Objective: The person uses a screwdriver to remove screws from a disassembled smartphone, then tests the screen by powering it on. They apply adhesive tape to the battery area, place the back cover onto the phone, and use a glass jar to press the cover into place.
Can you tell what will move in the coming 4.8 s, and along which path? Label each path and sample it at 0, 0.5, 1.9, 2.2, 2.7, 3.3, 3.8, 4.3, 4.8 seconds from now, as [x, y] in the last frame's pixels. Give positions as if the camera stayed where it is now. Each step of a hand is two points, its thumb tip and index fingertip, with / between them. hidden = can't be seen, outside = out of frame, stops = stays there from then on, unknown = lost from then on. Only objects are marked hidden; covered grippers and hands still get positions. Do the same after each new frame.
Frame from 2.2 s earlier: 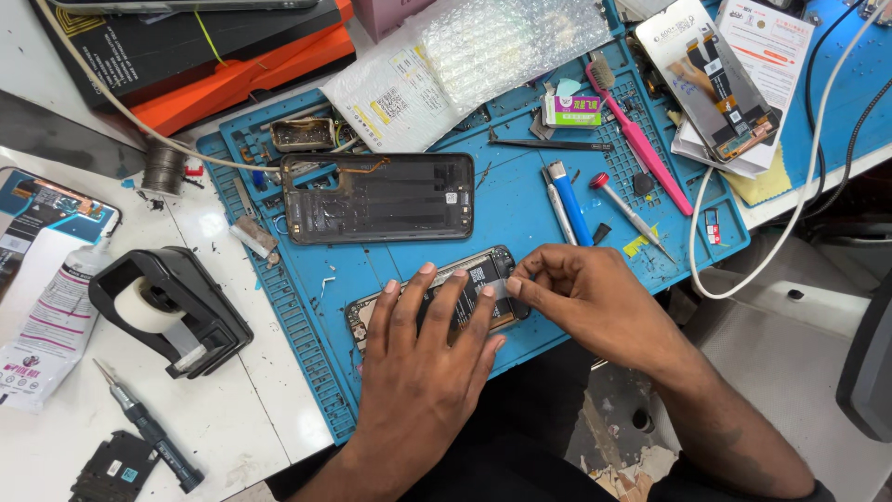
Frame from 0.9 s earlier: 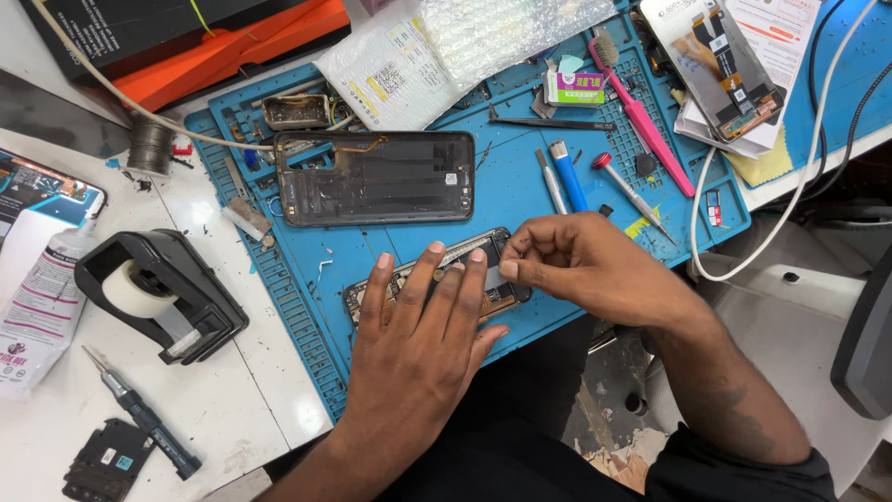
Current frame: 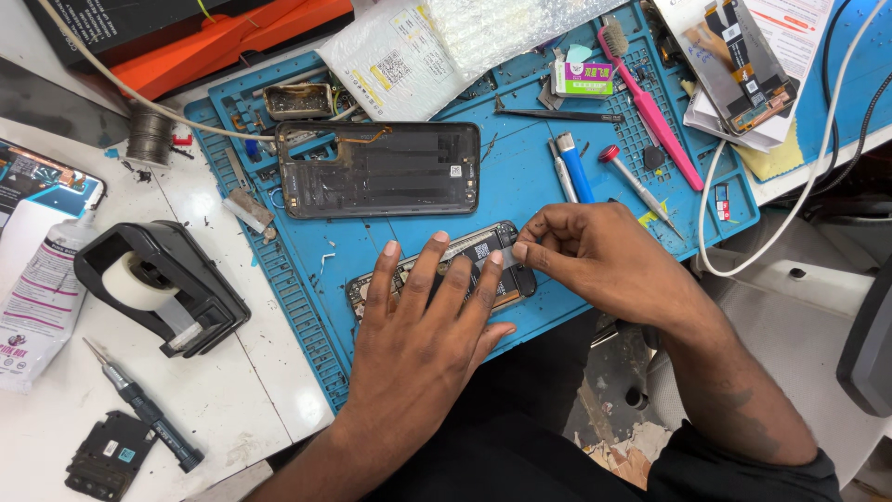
left hand: [509, 338]/[494, 265] [513, 341]/[493, 264] [482, 346]/[449, 260] [467, 332]/[437, 255] [469, 333]/[437, 253] [466, 343]/[438, 267] [430, 351]/[379, 277] [374, 407]/[328, 353] [365, 382]/[327, 340]
right hand: [516, 254]/[524, 260] [520, 252]/[530, 254] [522, 293]/[518, 244] [487, 316]/[476, 241] [490, 318]/[486, 243] [492, 305]/[483, 246] [480, 311]/[481, 244] [473, 314]/[460, 250] [437, 329]/[415, 260]

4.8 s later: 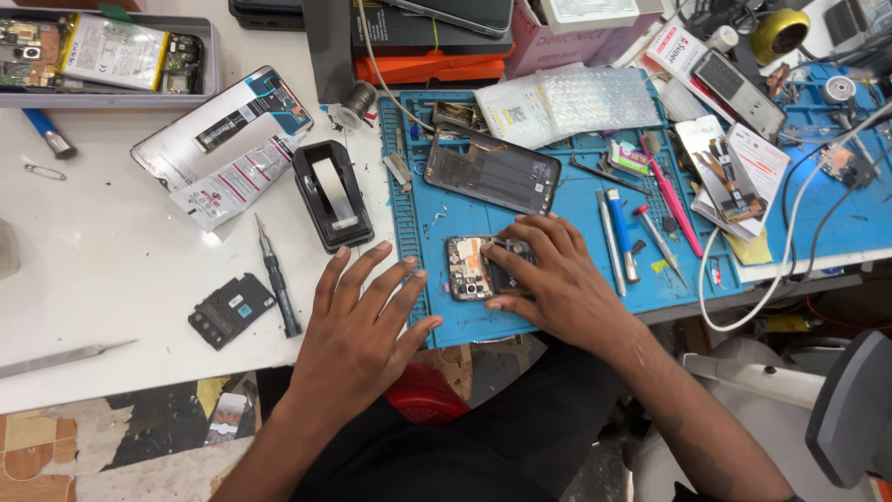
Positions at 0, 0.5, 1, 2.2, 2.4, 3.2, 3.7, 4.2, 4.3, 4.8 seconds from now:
dark phone back cover with stickers: [492, 172] [492, 172] [492, 172] [505, 253] [510, 264] [518, 267] [511, 269] [480, 328] [456, 330] [285, 366]
left hand: [433, 326]/[417, 281] [423, 349]/[404, 291] [205, 228]/[171, 155] [458, 263]/[450, 218] [470, 276]/[486, 249] [464, 322]/[447, 294] [497, 359]/[475, 297] [495, 372]/[484, 333] [459, 358]/[465, 342] [281, 391]/[280, 366]
right hand: [490, 310]/[490, 249] [507, 322]/[499, 250] [696, 239]/[666, 210] [583, 234]/[585, 220] [591, 252]/[574, 228] [531, 305]/[518, 239] [523, 310]/[520, 231] [498, 378]/[498, 288] [513, 385]/[508, 275] [531, 305]/[519, 233]

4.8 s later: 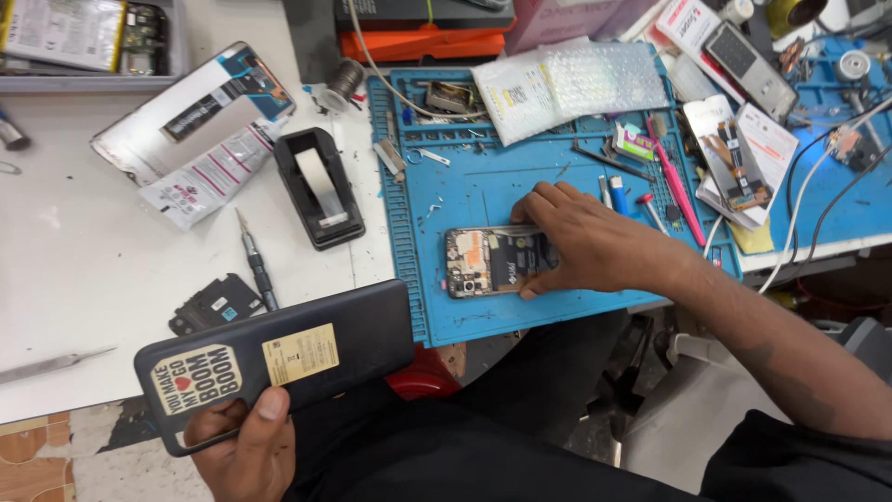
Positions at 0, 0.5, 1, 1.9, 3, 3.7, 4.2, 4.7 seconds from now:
opened smartphone body: [510, 259] [528, 257] [541, 256] [511, 266] [508, 276] stops
dark phone back cover with stickers: [276, 363] [285, 346] [369, 361] [410, 381] [419, 417] [421, 430] [456, 431] [550, 343]
strip of clear adhesive tape: hidden hidden [520, 285] [472, 282] [461, 281] [461, 281] [461, 281] hidden
left hand: [272, 390]/[270, 365] [271, 372]/[265, 355] [346, 356]/[354, 341] [398, 385]/[408, 366] [407, 437]/[403, 421] [414, 414]/[420, 410] [451, 402]/[464, 401] [444, 308]/[472, 263]
right hand: [530, 299]/[518, 222] [544, 253]/[542, 248] [564, 261]/[555, 253] [548, 288]/[529, 302] [544, 329]/[517, 311] [540, 329]/[513, 309] [547, 358]/[512, 310] [616, 306]/[617, 294]

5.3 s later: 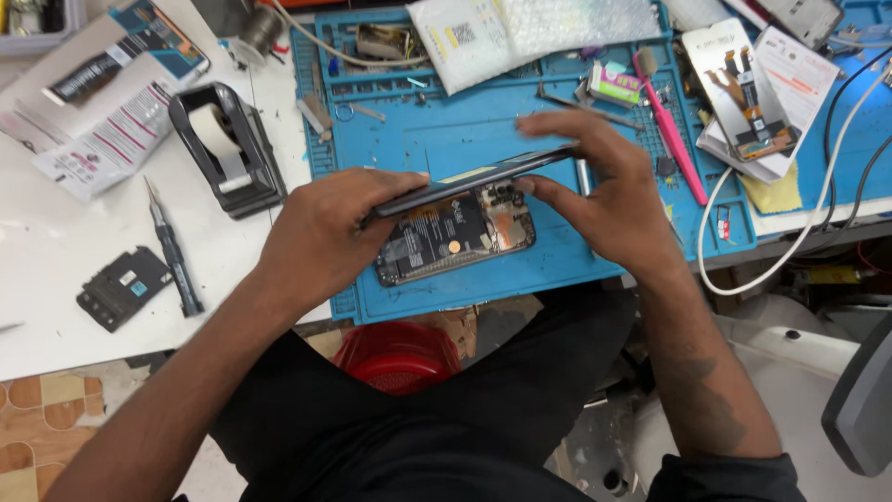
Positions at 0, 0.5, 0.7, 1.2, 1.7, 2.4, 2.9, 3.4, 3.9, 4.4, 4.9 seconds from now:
dark phone back cover with stickers: [474, 179] [466, 205] [472, 209] [472, 215] [462, 220] [465, 215] [472, 209] stops
left hand: [399, 220]/[421, 178] [393, 227]/[414, 192] [381, 232]/[417, 189] [389, 238]/[418, 195] [378, 244]/[414, 197] [369, 249]/[411, 196] [397, 246]/[417, 192] [410, 243]/[416, 194] [413, 240]/[417, 195] [404, 240]/[418, 194] [397, 240]/[418, 193]
right hand: [527, 184]/[532, 133] [548, 223]/[541, 204] [543, 231]/[533, 213] [531, 238]/[523, 218] [515, 245]/[497, 220] [518, 240]/[501, 223] [540, 244]/[511, 222] [545, 238]/[526, 209] [544, 241]/[523, 211] [544, 236]/[523, 212] [556, 234]/[538, 216]

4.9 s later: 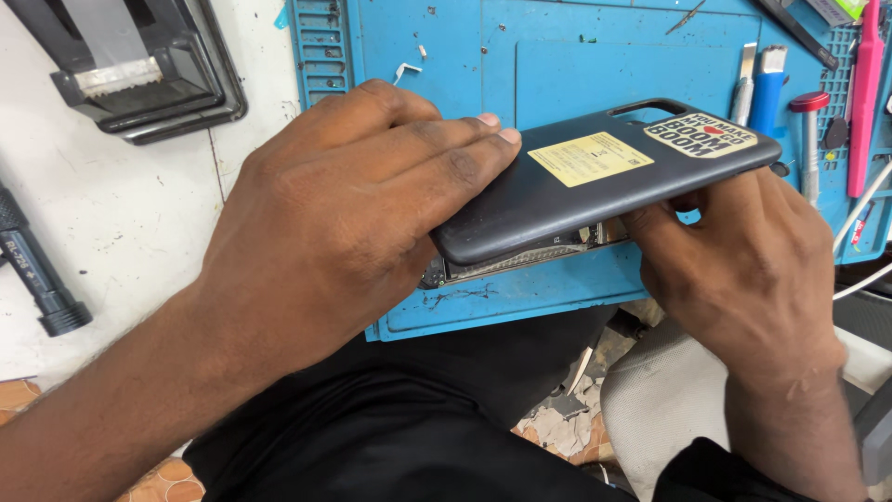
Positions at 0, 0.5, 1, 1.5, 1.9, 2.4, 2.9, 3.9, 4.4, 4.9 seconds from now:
dark phone back cover with stickers: [599, 173] [596, 154] [559, 119] [562, 93] [601, 78] [660, 55] [607, 53] [569, 78] [594, 67] [571, 65]
left hand: [439, 197]/[508, 132] [455, 194]/[498, 130] [448, 170]/[483, 111] [469, 124]/[465, 65] [491, 101]/[499, 51] [519, 133]/[514, 9] [497, 110]/[481, 33] [461, 110]/[461, 72] [478, 102]/[471, 69] [483, 115]/[464, 25]
right hand: [653, 204]/[636, 174] [668, 220]/[630, 180] [726, 119]/[794, 86] [704, 108]/[768, 30] unknown

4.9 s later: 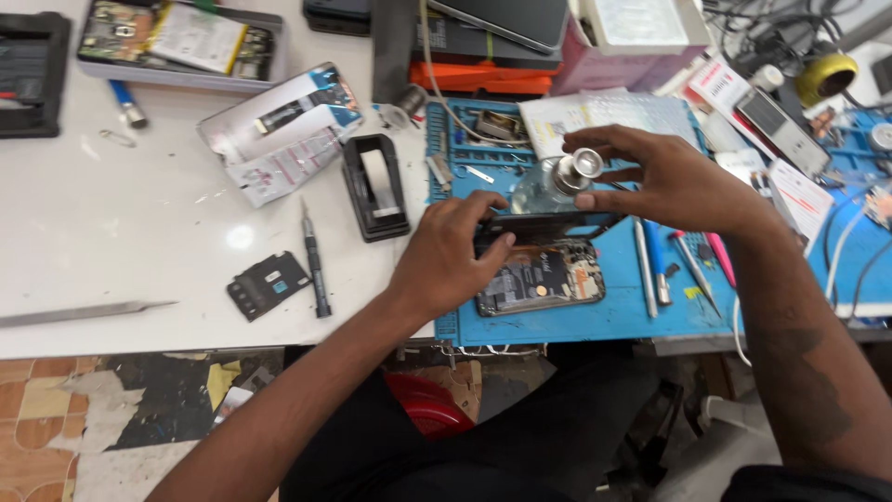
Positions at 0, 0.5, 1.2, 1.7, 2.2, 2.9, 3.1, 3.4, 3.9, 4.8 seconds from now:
black plastic motherboard cover: [268, 284] [268, 284] [269, 279] [372, 324] [525, 386] [596, 301] [586, 285] [576, 289] stops
left hand: [510, 242]/[499, 208] [516, 286]/[504, 234] [262, 320]/[222, 281] [359, 371]/[321, 312] [504, 416]/[510, 346] [558, 355]/[553, 288] [555, 350]/[547, 289] [554, 335]/[549, 282] [540, 327]/[558, 279] [553, 343]/[552, 290]
right hand: [581, 212]/[570, 140] [641, 164]/[659, 96] [562, 345]/[570, 303] [538, 339]/[531, 305] [531, 443]/[535, 376] [594, 333]/[619, 296] [581, 315]/[610, 282] [567, 319]/[600, 281] [608, 316]/[608, 280] [586, 316]/[585, 271]

